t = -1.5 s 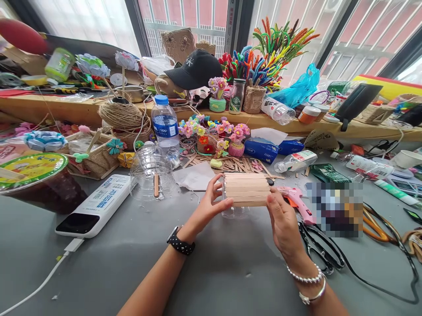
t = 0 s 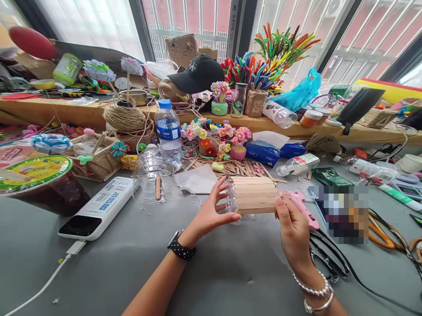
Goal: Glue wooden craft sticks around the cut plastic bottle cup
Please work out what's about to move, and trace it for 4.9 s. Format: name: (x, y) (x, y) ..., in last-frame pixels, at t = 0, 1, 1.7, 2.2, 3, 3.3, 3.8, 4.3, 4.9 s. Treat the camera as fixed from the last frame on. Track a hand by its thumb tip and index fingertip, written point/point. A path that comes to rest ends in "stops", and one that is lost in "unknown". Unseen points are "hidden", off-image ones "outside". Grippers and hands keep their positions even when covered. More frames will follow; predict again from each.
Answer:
cut plastic bottle cup with wooden sticks: (252, 197) (252, 196) (239, 205) (238, 198) (237, 211) (236, 212) (236, 216) (238, 219) (226, 219)
left hand: (239, 215)/(226, 177) (234, 206)/(226, 178) unknown
right hand: (278, 202)/(281, 220) (279, 203)/(271, 216) (261, 218)/(261, 229) (231, 245)/(260, 186) (237, 252)/(252, 191) (238, 251)/(252, 192) (237, 258)/(251, 194) (238, 263)/(252, 197) (230, 261)/(242, 196)

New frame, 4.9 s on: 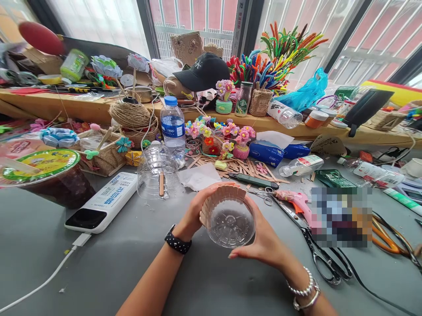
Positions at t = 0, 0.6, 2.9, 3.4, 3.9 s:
left hand: (220, 187)/(235, 185) (227, 193)/(241, 183) unknown
right hand: (232, 258)/(245, 195) (244, 256)/(254, 191) unknown

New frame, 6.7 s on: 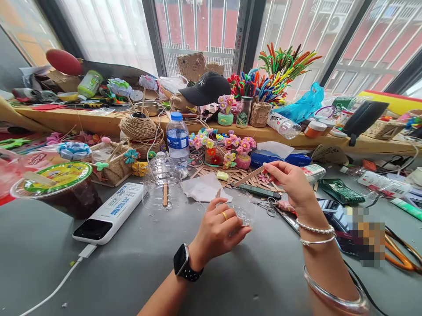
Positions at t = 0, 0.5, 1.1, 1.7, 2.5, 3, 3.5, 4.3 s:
cut plastic bottle cup with wooden sticks: (237, 217) (229, 213) (227, 220) (227, 224) (227, 214) (236, 193) stops
wooden craft stick: (249, 176) (255, 185) (252, 210) (238, 224) (237, 212) (252, 195) stops
left hand: (248, 227)/(240, 229) (232, 208)/(231, 213) (222, 198)/(222, 206) (222, 198)/(224, 207) (223, 196)/(217, 184) (236, 205)/(228, 188) (247, 214)/(222, 185) (247, 214)/(220, 186)
right hand: (264, 165)/(264, 170) (261, 165)/(261, 172) (246, 181)/(249, 189) (225, 196)/(233, 203) (230, 187)/(234, 196) (260, 173)/(258, 181) (262, 176)/(259, 183) (262, 178)/(258, 185)

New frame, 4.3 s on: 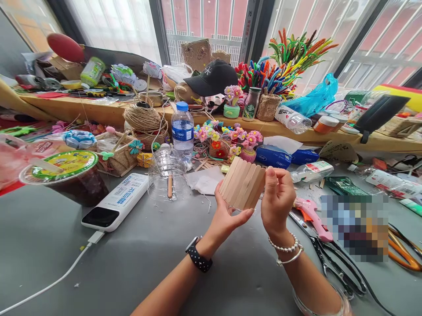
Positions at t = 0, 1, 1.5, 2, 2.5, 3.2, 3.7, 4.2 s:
cut plastic bottle cup with wooden sticks: (242, 185) (241, 184) (241, 183) (240, 181) (240, 181) (235, 179) (238, 180) (240, 181)
left hand: (253, 208)/(225, 179) (254, 211)/(226, 177) (253, 210)/(229, 179) (253, 210)/(226, 177) (252, 209)/(224, 176) (247, 210)/(206, 175) (250, 211)/(213, 176) (252, 207)/(226, 179)
right hand: (270, 173)/(265, 179) (258, 173)/(262, 164) (262, 173)/(264, 164) (257, 174)/(264, 164) (256, 175)/(262, 163) (259, 178)/(267, 165) (257, 178)/(265, 164) (258, 174)/(262, 162)

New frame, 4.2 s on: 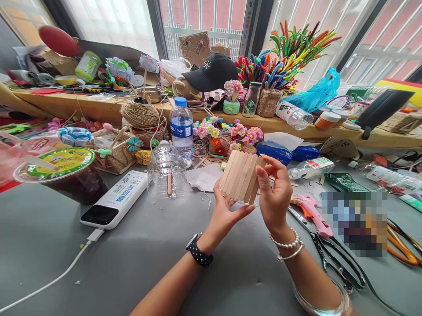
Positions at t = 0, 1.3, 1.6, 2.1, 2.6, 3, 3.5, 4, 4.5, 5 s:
right hand: (259, 171)/(263, 159) (267, 171)/(264, 156) (265, 172)/(263, 158) (265, 172)/(262, 158) (268, 173)/(263, 158) (265, 172)/(262, 159) stops

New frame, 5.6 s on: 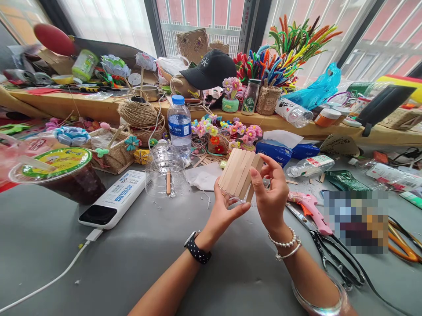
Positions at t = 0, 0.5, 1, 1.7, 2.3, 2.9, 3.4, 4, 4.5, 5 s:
cut plastic bottle cup with wooden sticks: (240, 176) (238, 176) (233, 173) (225, 174) (214, 161) (210, 158) stops
wooden craft stick: (253, 185) (252, 183) (249, 185) (266, 197) (253, 196) (246, 200) (243, 201) stops
pink hot glue gun: (309, 205) (309, 205) (309, 205) (309, 205) (309, 205) (300, 197) (305, 202) (314, 191) (280, 192) (274, 194)
left hand: (249, 202)/(225, 172) (246, 197)/(226, 173) (239, 189)/(220, 173) (232, 189)/(202, 167) (229, 188)/(223, 175) (239, 200)/(239, 206) (233, 198)/(232, 207) (235, 199)/(232, 209) stops
right hand: (253, 172)/(260, 156) (255, 171)/(261, 156) (258, 167)/(259, 161) (280, 190)/(280, 194) (273, 198)/(273, 194) (295, 193)/(296, 198) (298, 206)/(310, 212) (307, 198)/(322, 195) (278, 201)/(288, 202) (273, 203)/(279, 202)

